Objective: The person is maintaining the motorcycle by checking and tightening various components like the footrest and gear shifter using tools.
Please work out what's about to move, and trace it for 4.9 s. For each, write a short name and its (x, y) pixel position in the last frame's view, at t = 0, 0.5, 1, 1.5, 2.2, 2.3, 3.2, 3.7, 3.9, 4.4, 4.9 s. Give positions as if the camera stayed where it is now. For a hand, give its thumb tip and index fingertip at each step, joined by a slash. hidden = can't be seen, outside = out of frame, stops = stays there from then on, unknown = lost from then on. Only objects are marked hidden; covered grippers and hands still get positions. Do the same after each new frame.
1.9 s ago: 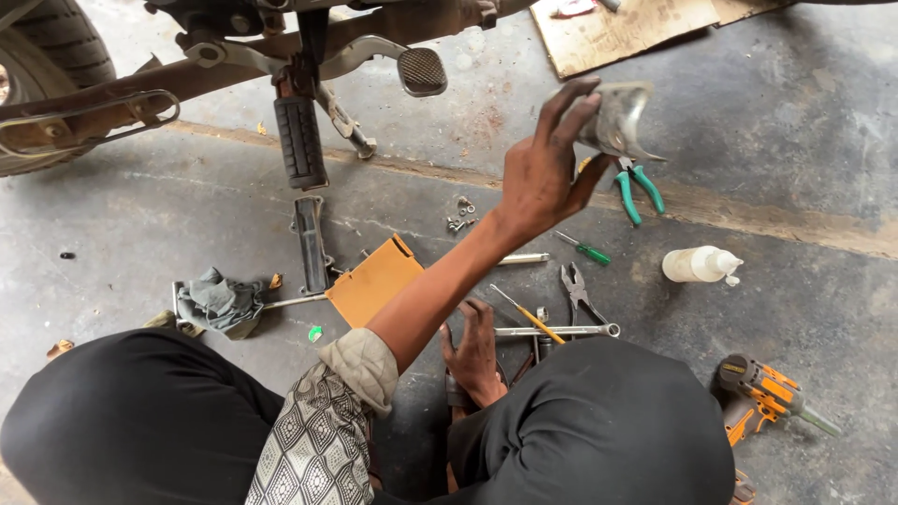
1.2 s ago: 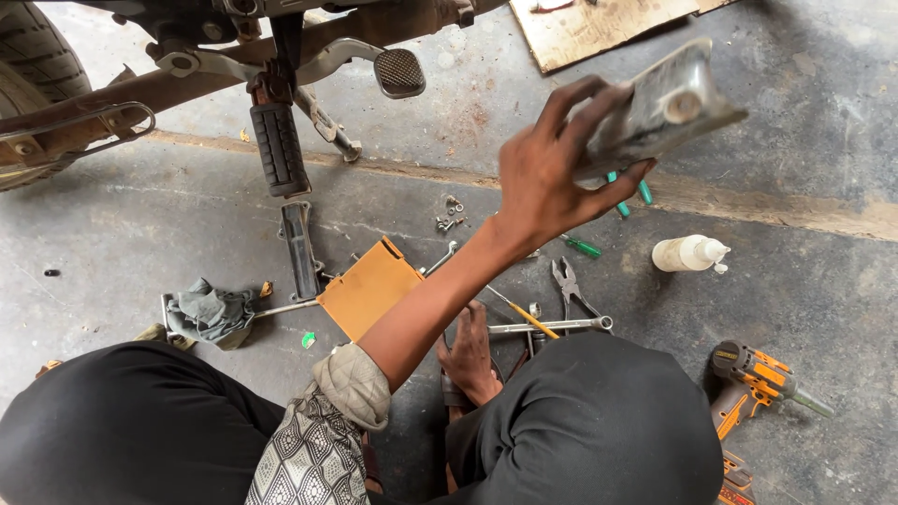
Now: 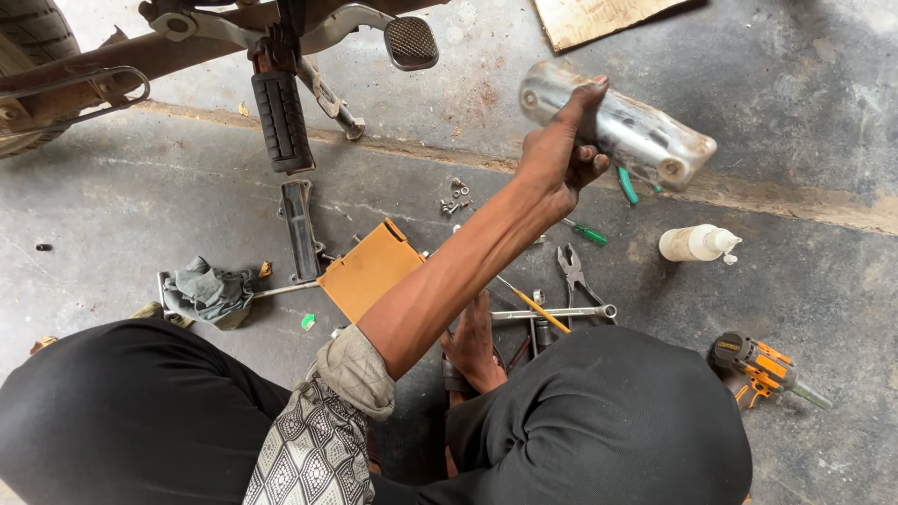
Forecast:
chrome exhaust heat shield: (617, 125) (520, 84) (439, 46) (412, 26) hidden hidden (448, 6) (442, 8) (441, 8) (444, 7) (455, 22)
left hand: (597, 89)/(601, 130) (492, 66)/(509, 91) (412, 52)/(425, 58) (417, 28)/(407, 35) (424, 26)/(408, 28) (423, 26)/(407, 28) (423, 25)/(410, 28) (418, 28)/(409, 33) (418, 30)/(410, 35) (417, 27)/(409, 34) (440, 48)/(432, 51)

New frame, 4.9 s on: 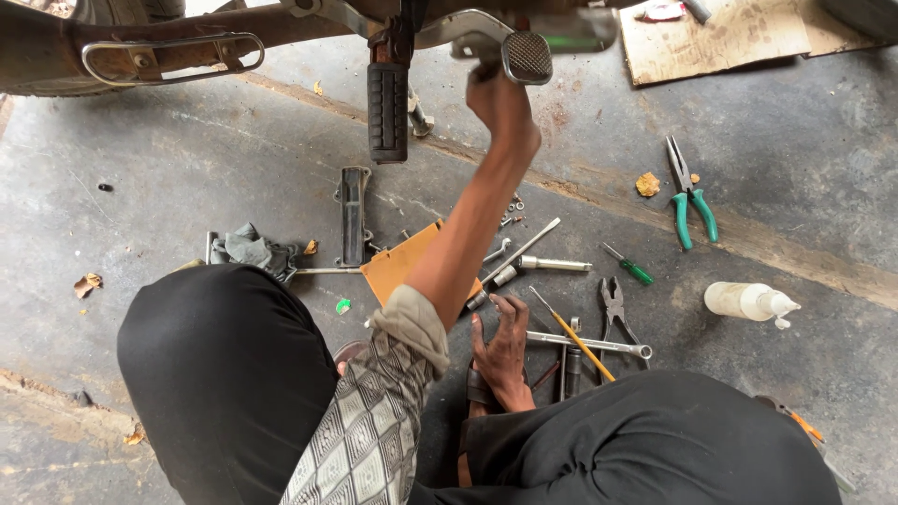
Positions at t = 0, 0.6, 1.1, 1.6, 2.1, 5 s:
chrome exhaust heat shield: (540, 34) (591, 97) (620, 95) (560, 32) hidden hidden
left hand: (521, 56)/(508, 57) (588, 96)/(574, 86) (620, 120)/(603, 73) (544, 47)/(571, 7) (534, 37)/(541, 16) (541, 54)/(532, 51)
right hand: (475, 317)/(491, 294) (477, 316)/(494, 292) (477, 316)/(495, 292) (478, 316)/(495, 293) (477, 316)/(495, 291) (493, 221)/(497, 199)

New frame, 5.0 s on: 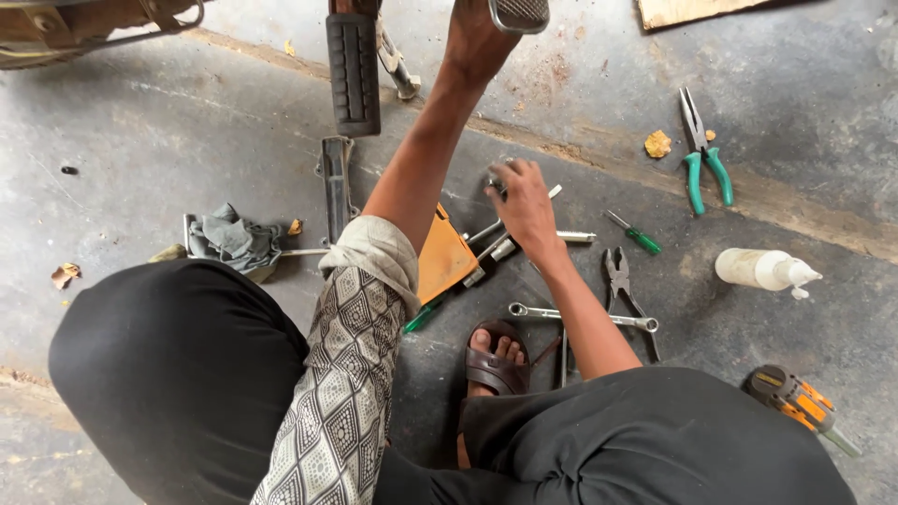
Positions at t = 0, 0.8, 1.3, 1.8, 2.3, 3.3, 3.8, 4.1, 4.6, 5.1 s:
long yellow screwdriver with green handle: (592, 330) (592, 330) (592, 330) (592, 330) (592, 330) (592, 330) (592, 330) (592, 330) (592, 327) (607, 291)
left hand: (535, 3)/(524, 0) (528, 11)/outside (523, 15)/outside (524, 18)/outside (533, 22)/outside (534, 18)/outside (533, 20)/outside (544, 23)/(537, 6) (537, 23)/(529, 11) (534, 14)/outside
right hand: (487, 192)/(491, 169) (598, 35)/(602, 19) outside outside outside outside outside/(604, 15) (584, 149)/(581, 165) (578, 321)/(599, 307) (618, 282)/(614, 271)

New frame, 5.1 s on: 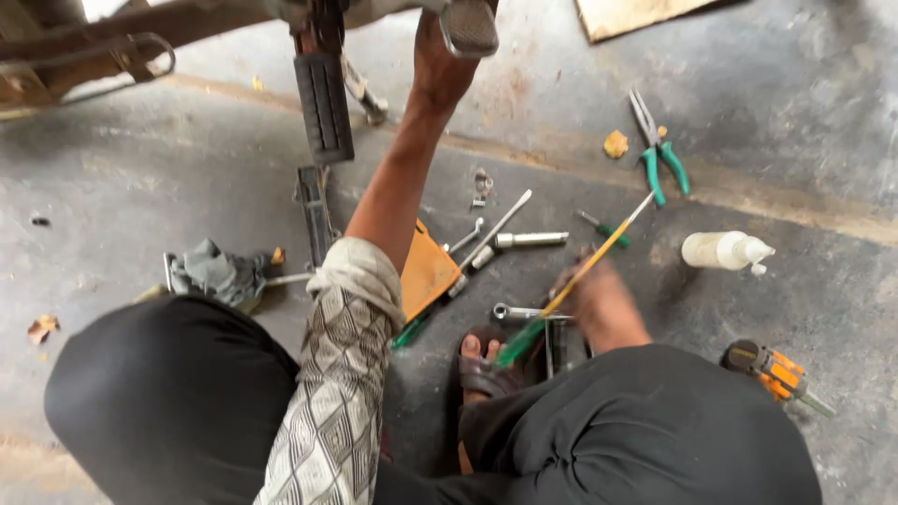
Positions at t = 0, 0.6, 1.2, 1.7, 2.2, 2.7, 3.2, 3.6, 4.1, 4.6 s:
long yellow screwdriver with green handle: (579, 275) (588, 187) (591, 148) (590, 143) (549, 148) (534, 159) (581, 210) (571, 199) stops
left hand: (487, 20)/(490, 2) (481, 18)/outside (474, 23)/outside (480, 18)/outside (468, 17)/outside (479, 13)/outside (483, 19)/(484, 9) (482, 21)/(481, 13) (486, 28)/(483, 16) (496, 32)/(476, 15)
right hand: (590, 267)/(586, 257) (588, 274)/(609, 241) (602, 238)/(626, 208) (604, 240)/(620, 208) (555, 248)/(577, 221) (547, 257)/(566, 234) (584, 257)/(598, 243) (549, 185)/(555, 172) (472, 204)/(475, 196) (498, 182)/(502, 176)

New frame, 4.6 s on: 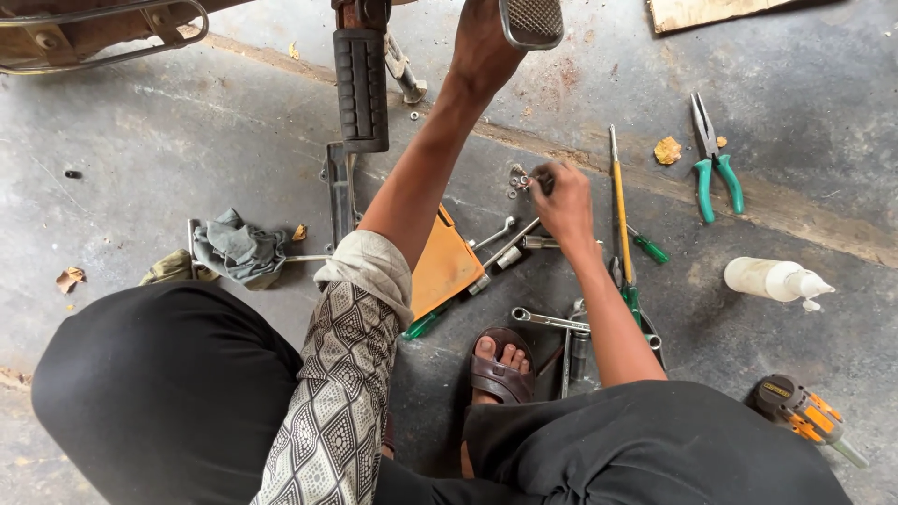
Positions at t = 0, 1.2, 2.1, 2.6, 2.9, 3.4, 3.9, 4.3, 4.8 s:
chrome exhaust heat shield: hidden hidden hidden (581, 8) (524, 23) (518, 117) (532, 109) stops
small silver screw: hidden hidden (611, 76) (460, 26) stops
small silver screw: hidden hidden hidden hidden hidden hidden (522, 159) (530, 171) (540, 186)
left hand: (548, 19)/outside (549, 10)/(527, 11) (547, 13)/outside (545, 32)/(573, 5) (530, 51)/(572, 37) (514, 124)/(519, 117) (548, 92)/(558, 83) (533, 167)/(529, 155) (532, 191)/(533, 184)
right hand: (531, 179)/(536, 173) (508, 183)/(510, 175) (594, 90)/(591, 84) (540, 187)/(534, 175) (536, 191)/(536, 183) (569, 208)/(573, 199) (602, 228)/(602, 225) (596, 203)/(599, 201) (550, 182)/(550, 176)

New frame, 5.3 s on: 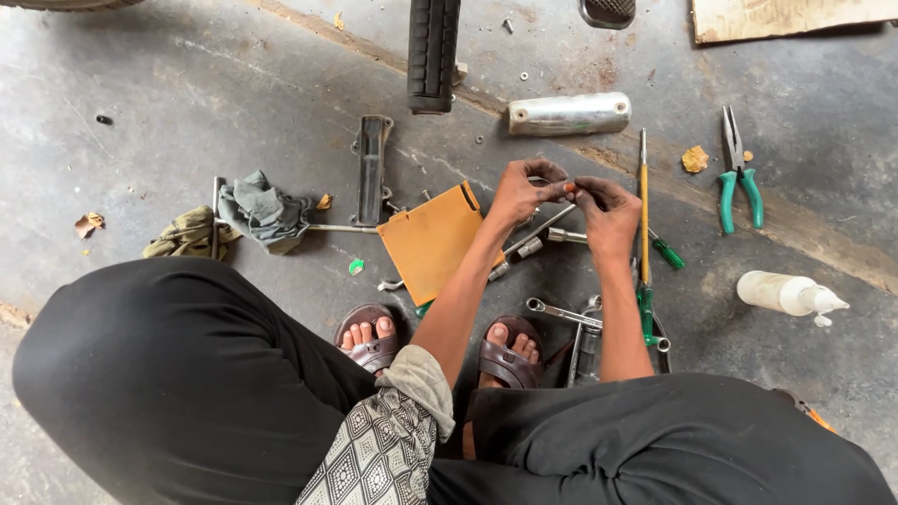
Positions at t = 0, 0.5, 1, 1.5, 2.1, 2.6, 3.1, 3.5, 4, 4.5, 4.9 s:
small silver screw: (572, 189) (548, 161) (501, 140) (495, 140) (489, 141) (489, 136) (449, 130) hidden hidden hidden hidden
left hand: (570, 188)/(566, 180) (548, 157)/(550, 150) (491, 137)/(499, 142) (471, 134)/(478, 136) (480, 138)/(487, 146) (486, 138)/(492, 143) (433, 123)/(444, 127) (444, 109)/(441, 113) (457, 90)/(456, 101) (457, 98)/(447, 107) (464, 110)/(459, 103)
right hand: (576, 192)/(577, 182) (551, 160)/(549, 149) (539, 182)/(543, 173) (557, 154)/(550, 147) (499, 150)/(498, 140) (499, 144)/(494, 139) (488, 133)/(489, 119) (516, 109)/(512, 108) (531, 76)/(531, 65) (514, 36)/(521, 35) (519, 43)/(527, 49)

